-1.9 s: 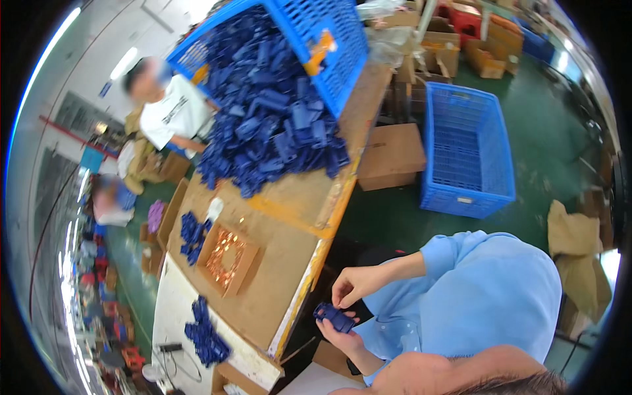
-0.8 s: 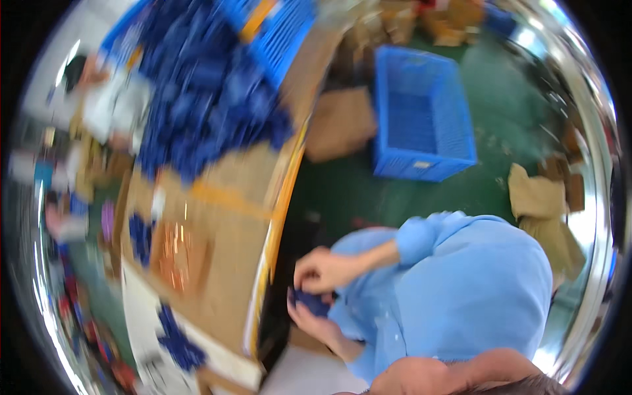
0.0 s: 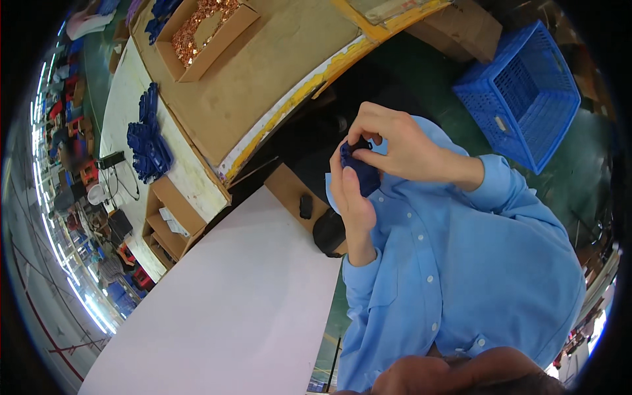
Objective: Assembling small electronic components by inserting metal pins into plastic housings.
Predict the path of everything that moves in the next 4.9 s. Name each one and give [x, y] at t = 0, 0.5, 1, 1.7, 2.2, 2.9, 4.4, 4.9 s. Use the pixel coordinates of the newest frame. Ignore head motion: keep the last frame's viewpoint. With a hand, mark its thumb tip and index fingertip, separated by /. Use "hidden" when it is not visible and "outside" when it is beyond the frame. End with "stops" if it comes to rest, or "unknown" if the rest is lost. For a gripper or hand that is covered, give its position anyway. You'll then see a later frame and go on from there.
dark blue plastic housing: [361, 168] [355, 160] [358, 149] [360, 156] [354, 160] [343, 130] [362, 151] [362, 146]
left hand: [343, 167]/[352, 141] [342, 159]/[349, 140] [354, 147]/[353, 130] [354, 151]/[364, 143] [354, 156]/[355, 141] [349, 133]/[350, 122] [367, 148]/[368, 134] [367, 142]/[367, 131]
right hand: [362, 154]/[358, 145] [359, 152]/[356, 138] [361, 140]/[365, 129] [361, 147]/[370, 133] [360, 150]/[362, 138] [349, 123]/[351, 112] [366, 144]/[371, 129] [364, 140]/[368, 126]

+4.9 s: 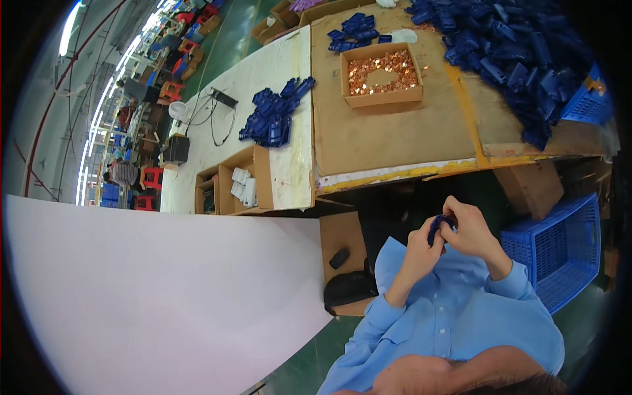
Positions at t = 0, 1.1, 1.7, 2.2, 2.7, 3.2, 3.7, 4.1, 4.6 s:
dark blue plastic housing: [440, 228] [435, 228] [284, 147] [269, 134] [277, 131] stops
dark blue plastic housing: hidden hidden hidden hidden hidden [550, 82] [414, 193] [359, 225] [393, 213]
left hand: [443, 228]/[445, 221] [438, 230]/[440, 220] [282, 152]/[282, 153] [258, 129]/[243, 134] [336, 196]/[316, 185] [365, 209]/[352, 197] [396, 196]/[412, 189] [351, 216]/[360, 213] [391, 204]/[397, 203]
right hand: [443, 225]/[451, 217] [441, 223]/[447, 214] [484, 168]/[489, 162] [547, 128]/[553, 120] [556, 91]/[543, 70] [554, 88]/[549, 67] [419, 208]/[416, 186] [401, 105]/[400, 102] [398, 67]/[395, 66]

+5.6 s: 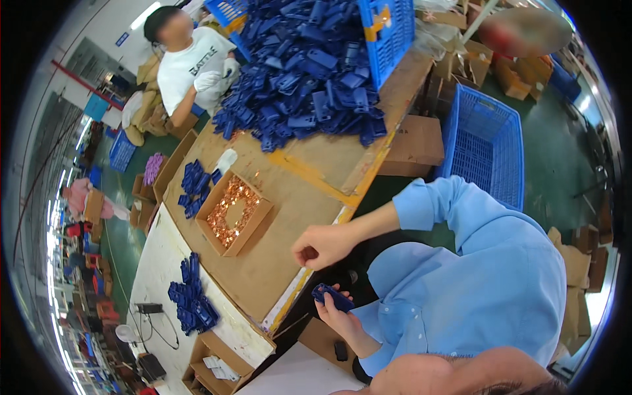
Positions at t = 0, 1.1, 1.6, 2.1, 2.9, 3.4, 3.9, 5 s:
dark blue plastic housing: [333, 297] [363, 280] [364, 279] [364, 273] [362, 283] [364, 281] [357, 280] [353, 278]
left hand: [325, 293]/[322, 286] [363, 283]/[354, 268] [366, 281]/[357, 268] [365, 275]/[362, 267] [359, 281]/[361, 273] [361, 280]/[364, 273] [355, 277]/[357, 271] [355, 276]/[354, 269]
right hand: [310, 266]/[307, 264] [362, 273]/[360, 272] [364, 272]/[362, 270] [366, 267]/[362, 258] [363, 275]/[359, 267] [363, 275]/[364, 266] [357, 273]/[354, 265] [354, 272]/[349, 263]

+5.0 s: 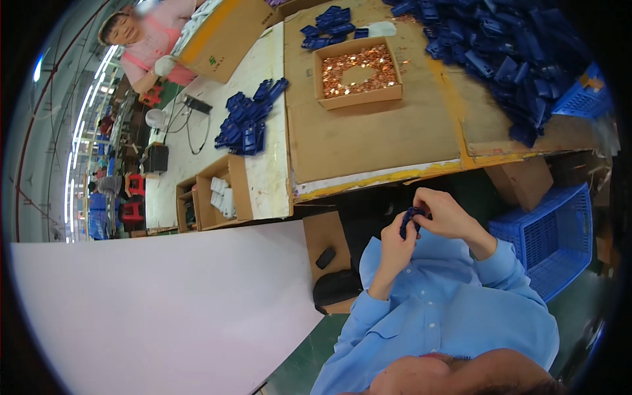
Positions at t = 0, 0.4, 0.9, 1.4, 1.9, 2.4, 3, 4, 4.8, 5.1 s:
dark blue plastic housing: [411, 220] [412, 217] [401, 210] [300, 163] [246, 114] hidden hidden hidden hidden hidden
large cardboard box of white housings: [225, 38] [225, 38] [225, 38] [225, 38] [225, 38] [225, 38] outside [397, 1] outside [427, 4]
left hand: [413, 221]/[417, 214] [413, 218]/[415, 210] [404, 212]/[405, 204] [300, 164]/[292, 158] [252, 114]/[241, 114] [280, 94]/[263, 90] [273, 116]/[259, 109] [317, 130]/[306, 118] [354, 121]/[339, 104] [372, 73]/[354, 62]
right hand: [418, 218]/[422, 207] [419, 214]/[422, 204] [408, 207]/[412, 195] [379, 163]/[382, 150] [414, 127]/[418, 121] [431, 19]/[430, 10] outside outside outside [363, 12]/[359, 6]

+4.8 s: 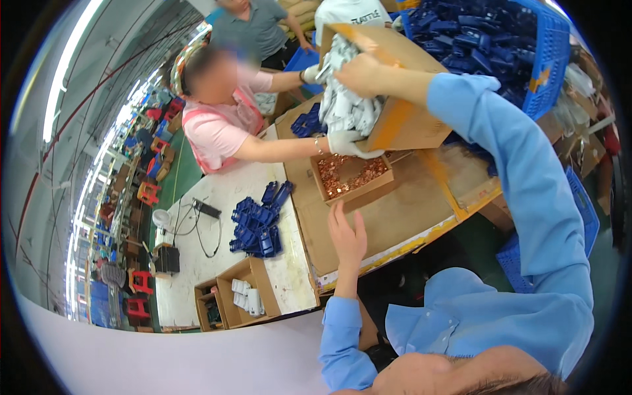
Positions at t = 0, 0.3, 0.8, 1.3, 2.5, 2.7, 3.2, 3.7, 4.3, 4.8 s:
large cardboard box of white housings: [390, 91] [397, 91] [388, 102] [403, 119] stops
white plastic housing: hidden hidden hidden hidden [328, 257] [330, 267] [351, 268] [350, 278] [369, 293] [364, 292]
white plastic housing: hidden hidden hidden hidden [354, 223] [369, 208] [397, 215] stops
left hand: [359, 212]/[344, 200] [365, 166]/[347, 160] [370, 172]/[355, 166] [345, 181]/[336, 175] [322, 251]/[319, 249] [323, 260]/[322, 257] [345, 260]/[345, 256] [340, 278]/[331, 276] [371, 292]/[359, 277] [365, 287]/[360, 279]
right hand: [359, 86]/[345, 76] [347, 111]/[342, 105] [353, 112]/[345, 107] [327, 130]/[319, 123] [354, 231]/[349, 213] [367, 218]/[364, 199] [342, 185]/[343, 183] [344, 184]/[342, 180] [339, 187]/[337, 183] [338, 186]/[338, 181]

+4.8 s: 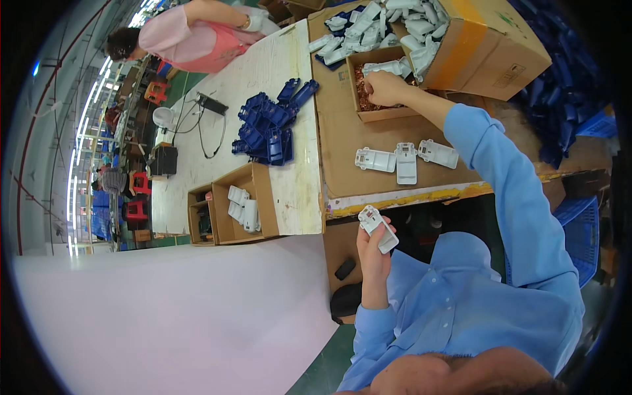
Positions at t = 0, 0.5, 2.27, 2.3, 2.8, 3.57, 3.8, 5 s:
white plastic housing: [378, 229] [380, 234] [376, 203] [377, 202] [381, 195] [391, 201] [394, 203] [404, 206]
left hand: [381, 224]/[376, 212] [386, 230]/[379, 218] [375, 195]/[373, 185] [374, 197]/[373, 186] [379, 189]/[379, 174] [382, 195]/[386, 183] [384, 195]/[388, 184] [399, 199]/[404, 190]
right hand: [373, 97]/[374, 92] [371, 98]/[374, 94] [385, 197]/[384, 191] [384, 198]/[384, 192] [388, 188]/[385, 184] [391, 195]/[394, 179] [396, 197]/[399, 182] [406, 196]/[417, 186]

